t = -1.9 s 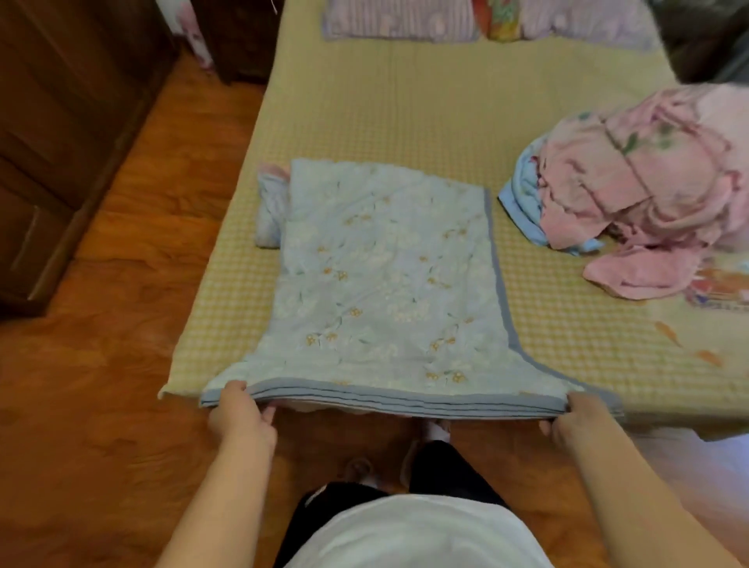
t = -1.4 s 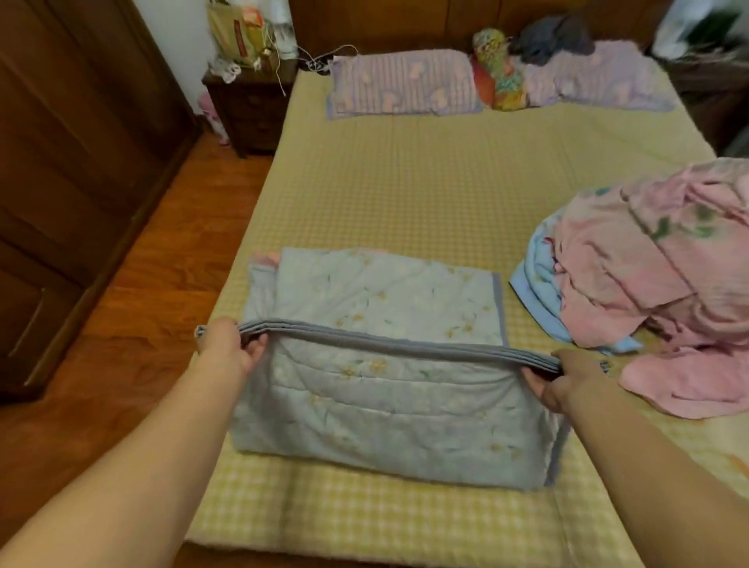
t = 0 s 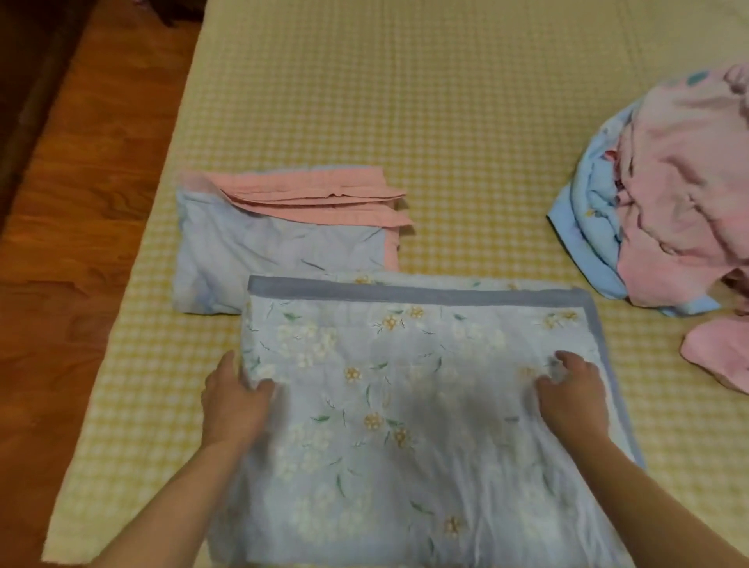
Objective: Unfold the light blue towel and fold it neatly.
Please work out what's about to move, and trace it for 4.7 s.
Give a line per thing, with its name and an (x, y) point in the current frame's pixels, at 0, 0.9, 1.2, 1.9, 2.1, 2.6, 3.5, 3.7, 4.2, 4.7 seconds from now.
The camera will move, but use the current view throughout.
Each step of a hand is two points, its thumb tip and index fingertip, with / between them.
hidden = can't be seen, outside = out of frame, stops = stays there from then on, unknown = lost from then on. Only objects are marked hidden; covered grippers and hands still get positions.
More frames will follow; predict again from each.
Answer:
light blue floral towel: (427, 427) (435, 411) (431, 404) (432, 387) (436, 388) (453, 397) (415, 398) (414, 401) (415, 396) (417, 390)
left hand: (274, 378)/(244, 356) (273, 356)/(271, 363) (249, 308)/(251, 297) (258, 287)/(252, 273) (360, 338)/(351, 303) (255, 464)/(254, 475) (258, 487)/(255, 493) (256, 470)/(270, 472) (246, 477)/(239, 492) (444, 489)/(434, 443)
right hand: (544, 388)/(560, 363) (500, 331)/(504, 322) (525, 299)/(547, 297) (541, 281)/(556, 283) (502, 301)/(515, 273) (449, 474)/(450, 437) (380, 484)/(388, 449) (403, 517)/(408, 491) (612, 488)/(628, 495) (620, 489)/(642, 502)

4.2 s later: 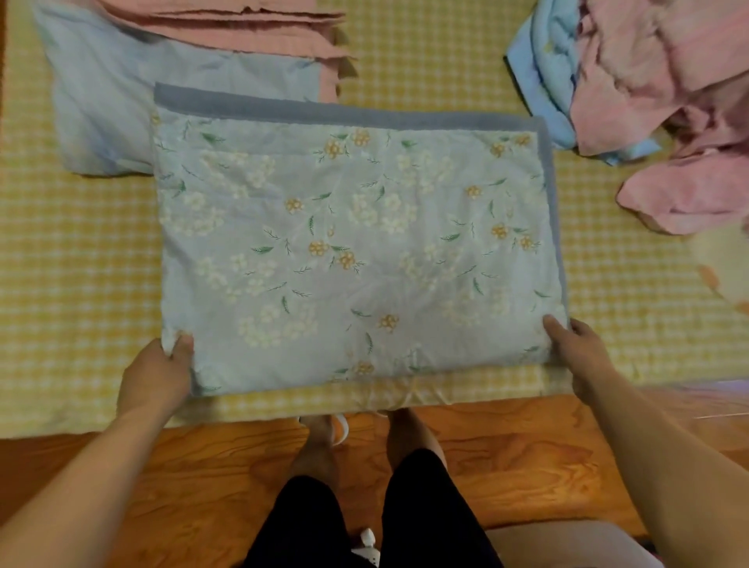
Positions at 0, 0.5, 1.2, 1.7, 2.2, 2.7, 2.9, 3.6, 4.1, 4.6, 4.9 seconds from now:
light blue floral towel: (360, 246) (363, 244) (370, 254) (373, 245) (371, 240) (369, 245) (366, 252) (480, 244) (499, 233) stops
left hand: (184, 333)/(182, 352) (392, 332)/(382, 294) (352, 324)/(338, 288) (275, 142)/(251, 107) (277, 142)/(255, 106) (199, 240)/(148, 220) (204, 295)/(200, 291) (565, 273)/(550, 217) (459, 251)/(439, 213) stops
right hand: (543, 313)/(557, 323) (550, 315)/(567, 324) (513, 242)/(531, 219) (450, 147)/(470, 123) (348, 143)/(356, 125) (352, 325)/(359, 298) (356, 316)/(359, 297) (537, 165)/(524, 171) (538, 112)/(563, 73) (523, 123)/(521, 121) (547, 104)/(522, 140)

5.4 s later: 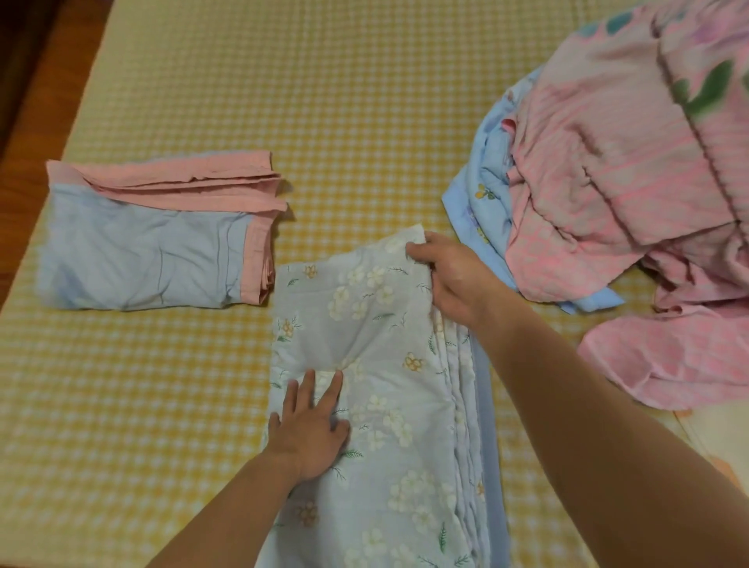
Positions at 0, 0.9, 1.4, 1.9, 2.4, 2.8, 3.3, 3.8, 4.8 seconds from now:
light blue floral towel: (377, 404) (371, 406) (382, 407) (385, 400) (398, 403) (405, 409) (393, 402) (274, 369) (272, 331)
left hand: (345, 416)/(336, 369) (343, 423)/(338, 376) (362, 443)/(354, 398) (279, 476)/(273, 475) (354, 433)/(349, 385) (375, 386)/(374, 343) (311, 368)/(287, 368) (135, 337)/(159, 330) (114, 209)/(103, 187)
right hand: (406, 253)/(398, 244) (422, 343)/(437, 302) (449, 411)/(455, 411) (480, 490)/(480, 491) (404, 341)/(411, 294) (404, 294)/(417, 257) (434, 360)/(481, 347) (292, 372)/(297, 368) (251, 180)/(271, 160)

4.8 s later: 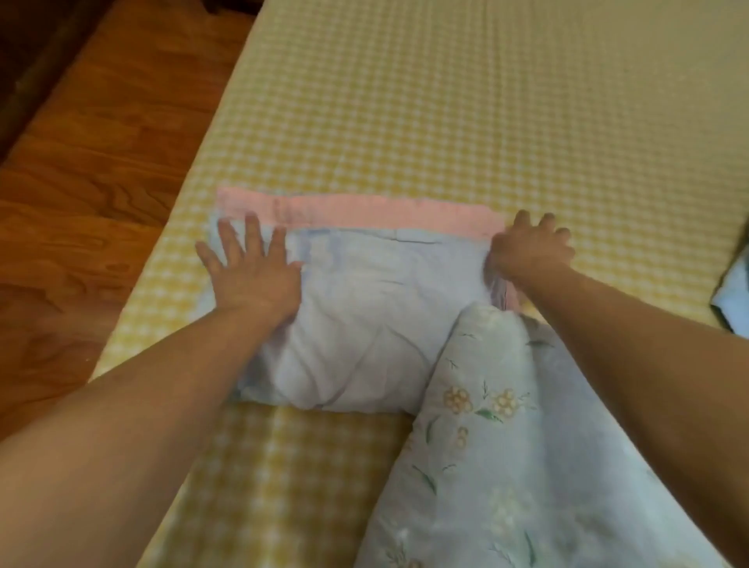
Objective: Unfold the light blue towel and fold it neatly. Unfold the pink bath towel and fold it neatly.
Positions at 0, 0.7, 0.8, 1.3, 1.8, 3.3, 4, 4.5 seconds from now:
light blue floral towel: (527, 468) (536, 567) (506, 520) (421, 353) (391, 355) (411, 359) stops
left hand: (300, 258)/(281, 224) outside outside/(202, 552) (392, 407)/(368, 339) (337, 430)/(310, 375) outside unknown
right hand: (500, 250)/(519, 228) (689, 459)/(683, 444) outside/(726, 407) (490, 379)/(506, 316) (560, 352)/(583, 320) outside unknown

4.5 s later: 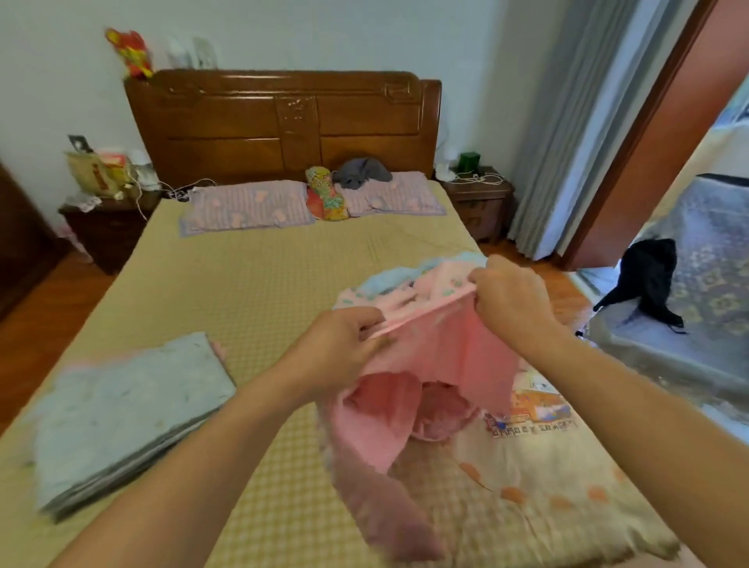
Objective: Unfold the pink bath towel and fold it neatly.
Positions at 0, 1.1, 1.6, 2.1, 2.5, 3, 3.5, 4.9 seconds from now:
pink bath towel: (415, 375) (446, 339) (469, 378) (541, 382) (546, 313) (514, 391) (566, 339) hidden
left hand: (392, 333)/(370, 345) (290, 315)/(270, 336) (371, 339)/(398, 340) (587, 297)/(511, 229) (412, 308)/(419, 295) (561, 213)/(562, 198) (478, 369)/(470, 373) unknown
right hand: (483, 292)/(477, 292) (703, 151)/(677, 139) (593, 295)/(579, 269) (587, 247)/(577, 247) outside (565, 293)/(540, 234) outside unknown

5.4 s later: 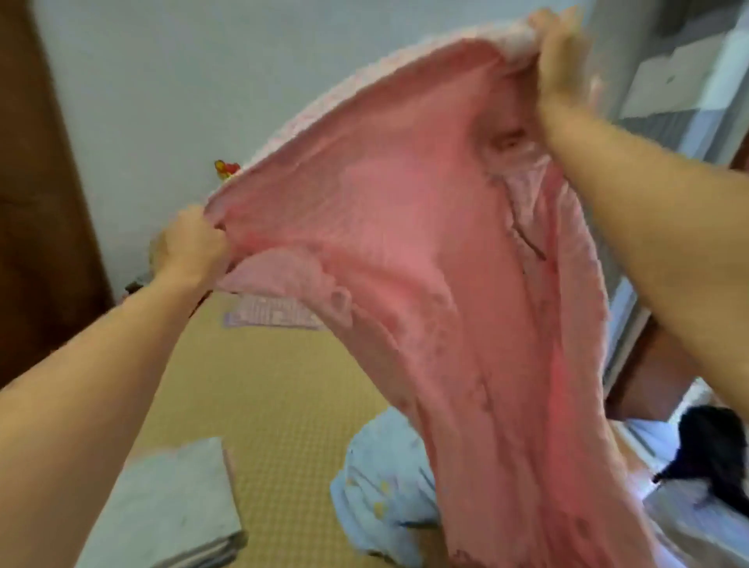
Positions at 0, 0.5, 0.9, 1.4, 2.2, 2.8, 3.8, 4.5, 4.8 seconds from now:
pink bath towel: (456, 269) (405, 436) (446, 480) (441, 479) (427, 542) outside outside outside outside
left hand: (215, 225)/(212, 228) outside outside (362, 518)/(377, 523) outside outside outside outside outside
right hand: (520, 52)/(517, 70) (366, 412)/(348, 386) (441, 538)/(439, 532) outside/(384, 517) outside outside outside outside unknown

